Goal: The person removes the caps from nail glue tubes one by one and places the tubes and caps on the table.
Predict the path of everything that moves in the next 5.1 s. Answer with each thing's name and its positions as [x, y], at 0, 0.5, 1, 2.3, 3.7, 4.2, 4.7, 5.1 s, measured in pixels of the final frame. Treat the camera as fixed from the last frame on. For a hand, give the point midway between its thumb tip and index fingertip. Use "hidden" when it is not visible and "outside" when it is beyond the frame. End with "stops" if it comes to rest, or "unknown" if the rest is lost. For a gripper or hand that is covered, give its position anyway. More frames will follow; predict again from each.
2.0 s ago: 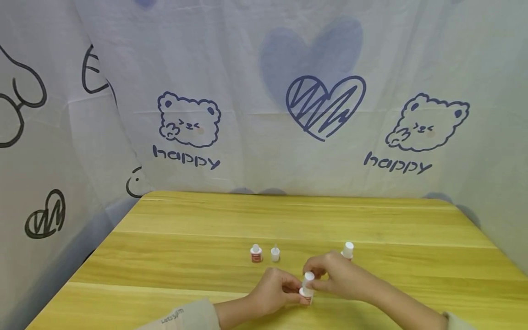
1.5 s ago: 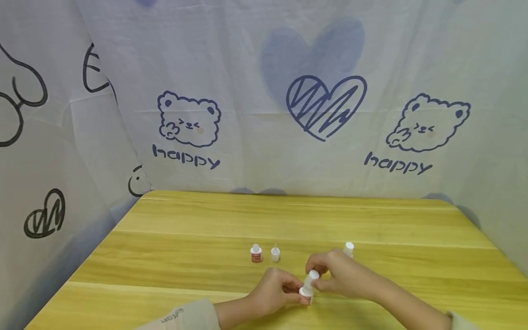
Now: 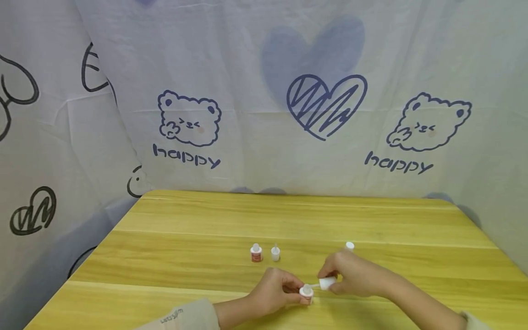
white brush cap: [328, 283] [334, 283] [334, 285] [327, 294] stops
left hand: [306, 290] [306, 290] [306, 290] [305, 291] [305, 292] [300, 288] [297, 269] [304, 259]
right hand: [320, 281] [324, 280] [325, 281] [320, 289] [321, 291] [330, 282] [345, 245] [343, 236]

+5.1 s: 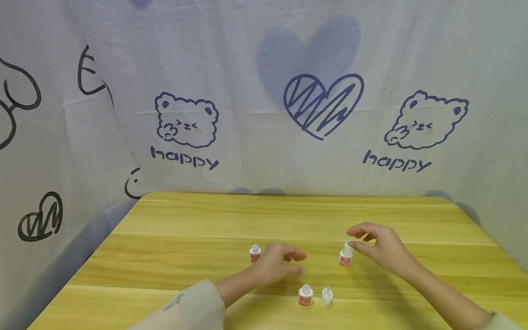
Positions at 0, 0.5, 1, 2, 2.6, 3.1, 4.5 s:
left hand: [303, 258] [316, 251] [325, 248] [339, 253] stops

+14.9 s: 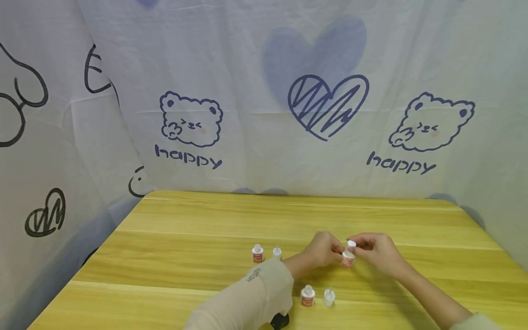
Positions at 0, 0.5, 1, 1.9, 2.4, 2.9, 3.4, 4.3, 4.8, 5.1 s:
white brush cap: [351, 247] [351, 245] [351, 247] [353, 243] [356, 242] [359, 244] [364, 245] [370, 252] stops
right hand: [342, 241] [342, 240] [342, 242] [344, 240] [346, 240] [347, 242] [350, 244] [354, 250] stops

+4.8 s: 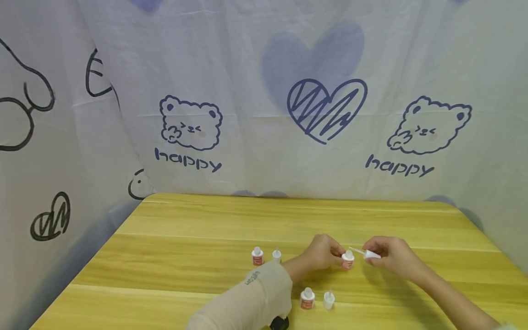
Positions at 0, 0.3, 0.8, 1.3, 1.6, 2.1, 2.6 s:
white brush cap: [372, 256] [370, 258] [367, 259] [364, 262] stops

